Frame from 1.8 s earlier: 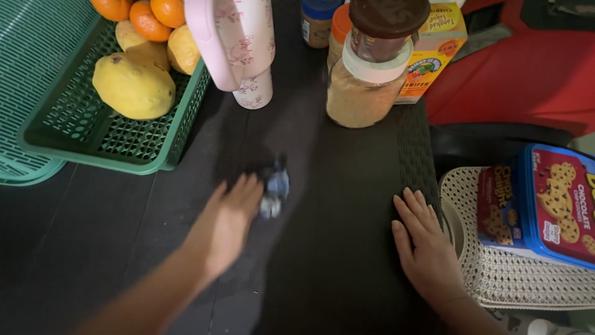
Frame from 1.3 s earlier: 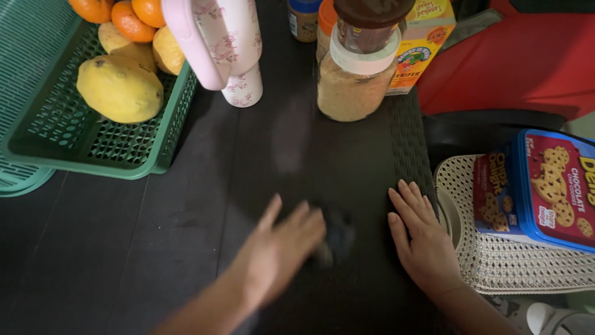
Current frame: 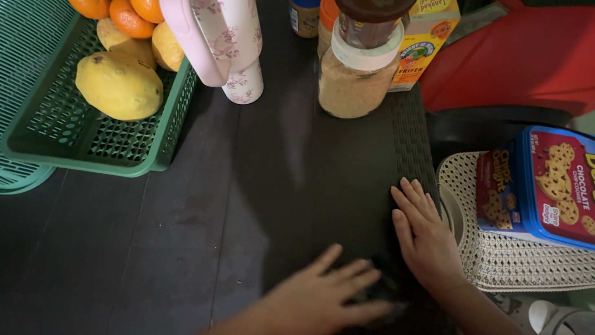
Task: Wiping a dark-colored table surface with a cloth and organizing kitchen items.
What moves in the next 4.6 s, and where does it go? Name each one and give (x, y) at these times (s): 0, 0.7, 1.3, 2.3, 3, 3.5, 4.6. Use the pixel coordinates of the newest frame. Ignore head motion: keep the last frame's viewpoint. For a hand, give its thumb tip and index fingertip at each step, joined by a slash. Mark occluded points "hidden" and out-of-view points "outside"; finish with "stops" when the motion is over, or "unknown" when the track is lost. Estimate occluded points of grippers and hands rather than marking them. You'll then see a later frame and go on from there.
small dark blue-grey cloth: (381, 293) (268, 254) (280, 255) (138, 196) (96, 219) (255, 171) (284, 135)
left hand: (350, 327)/(384, 305) (238, 284)/(263, 258) (246, 282)/(270, 257) (148, 219)/(147, 199) (113, 234)/(98, 230) (262, 191)/(254, 170) (291, 156)/(287, 134)

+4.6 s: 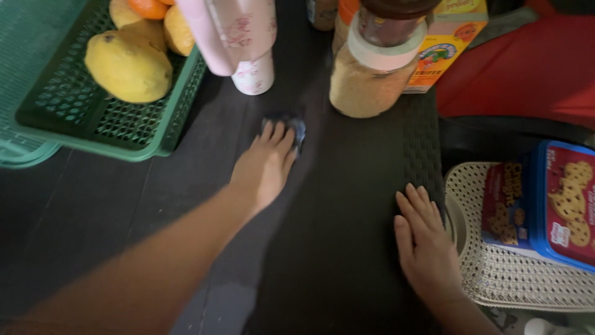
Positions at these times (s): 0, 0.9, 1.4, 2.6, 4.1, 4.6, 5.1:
small dark blue-grey cloth: (286, 132) (328, 118) (321, 179) (291, 191) (252, 157) (267, 68) (260, 160)
left hand: (292, 154)/(289, 132) (331, 134)/(329, 122) (322, 202)/(320, 178) (329, 123)/(320, 66) (243, 185)/(253, 159) (270, 83)/(274, 79) (260, 180)/(262, 165)
right hand: (399, 218)/(401, 194) (404, 218)/(406, 194) (406, 221)/(407, 196) (359, 119)/(384, 80) (329, 179)/(342, 155) (326, 179)/(339, 153) (334, 181)/(347, 155)

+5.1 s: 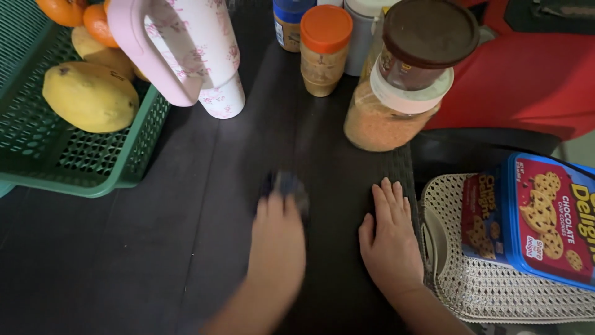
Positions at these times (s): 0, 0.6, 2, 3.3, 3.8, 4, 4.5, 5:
small dark blue-grey cloth: (284, 193) (290, 145) (281, 264) (282, 255) (295, 107) (295, 108) (281, 272) (291, 218)
left hand: (291, 219)/(290, 202) (294, 164)/(294, 149) (286, 283)/(278, 293) (292, 286)/(291, 260) (299, 122)/(299, 111) (296, 129)/(297, 118) (290, 299)/(287, 292) (296, 254)/(300, 228)
right hand: (368, 215)/(380, 186) (367, 214)/(379, 184) (375, 216)/(387, 187) (375, 222)/(387, 193) (373, 225)/(385, 194) (374, 225)/(387, 194) stops

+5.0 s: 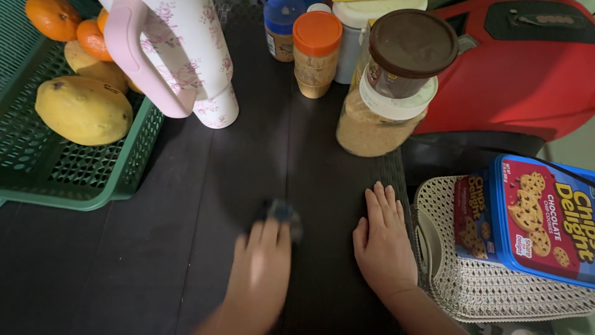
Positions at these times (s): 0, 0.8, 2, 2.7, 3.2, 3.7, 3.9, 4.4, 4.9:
small dark blue-grey cloth: (280, 220) (280, 231) (314, 152) (325, 196) (316, 223) (329, 205) (327, 230) (357, 203) (353, 205)
green plastic basket of mangoes and oranges: (74, 119) (74, 119) (74, 119) (74, 119) (74, 119) (74, 119) (74, 119) (84, 124) (129, 213)
left hand: (284, 252)/(288, 228) (282, 263)/(284, 235) (308, 182)/(317, 161) (312, 234)/(323, 207) (300, 253)/(291, 219) (196, 212)/(184, 180) (149, 187)/(104, 145) (155, 200)/(139, 168) (237, 249)/(219, 212)
right hand: (362, 219)/(372, 191) (364, 219)/(374, 190) (366, 219)/(375, 190) (370, 222)/(379, 191) (312, 275)/(304, 237) (331, 238)/(321, 210) (337, 265)/(321, 238) (351, 227)/(349, 206) (350, 225)/(353, 204)

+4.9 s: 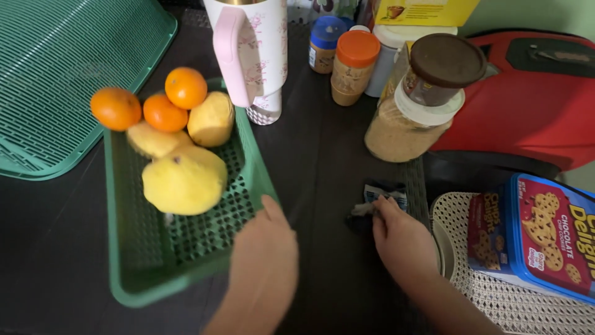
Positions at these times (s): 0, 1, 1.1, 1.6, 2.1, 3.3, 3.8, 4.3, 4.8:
small dark blue-grey cloth: (379, 202) (403, 197) (409, 199) (442, 213) (443, 204) (464, 228) (477, 208) (484, 199) (502, 197)
green plastic basket of mangoes and oranges: (186, 191) (327, 242) (334, 244) (362, 253) (368, 248) (383, 253) (387, 256) (395, 253) (394, 240)
left hand: (279, 230)/(264, 197) (425, 320)/(428, 292) (431, 330)/(434, 300) outside (408, 315)/(427, 276) (364, 198)/(319, 137) (367, 200)/(318, 137) (365, 193)/(327, 135) (361, 187)/(322, 139)
right hand: (377, 219)/(378, 202) (410, 210)/(400, 205) (417, 210)/(407, 205) (450, 219)/(439, 209) (440, 213)/(439, 209) (449, 246)/(448, 225) (467, 215)/(467, 206) (470, 209)/(473, 197) (487, 202)/(491, 190)

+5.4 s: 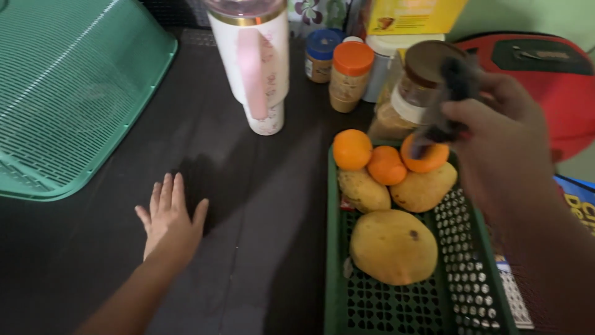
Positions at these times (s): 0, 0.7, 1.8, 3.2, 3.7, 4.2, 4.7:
small dark blue-grey cloth: (448, 102) (237, 193) (241, 187) (255, 185) (296, 143) (278, 190) (273, 166)
left hand: (206, 203)/(175, 175) (192, 205)/(165, 183) (192, 207)/(165, 186) (186, 203)/(161, 182) stops
right hand: (455, 105)/(461, 78) (250, 202)/(239, 191) (251, 200)/(242, 190) (253, 215)/(256, 191) (283, 162)/(288, 162) (269, 212)/(270, 185) (266, 188)/(266, 161)

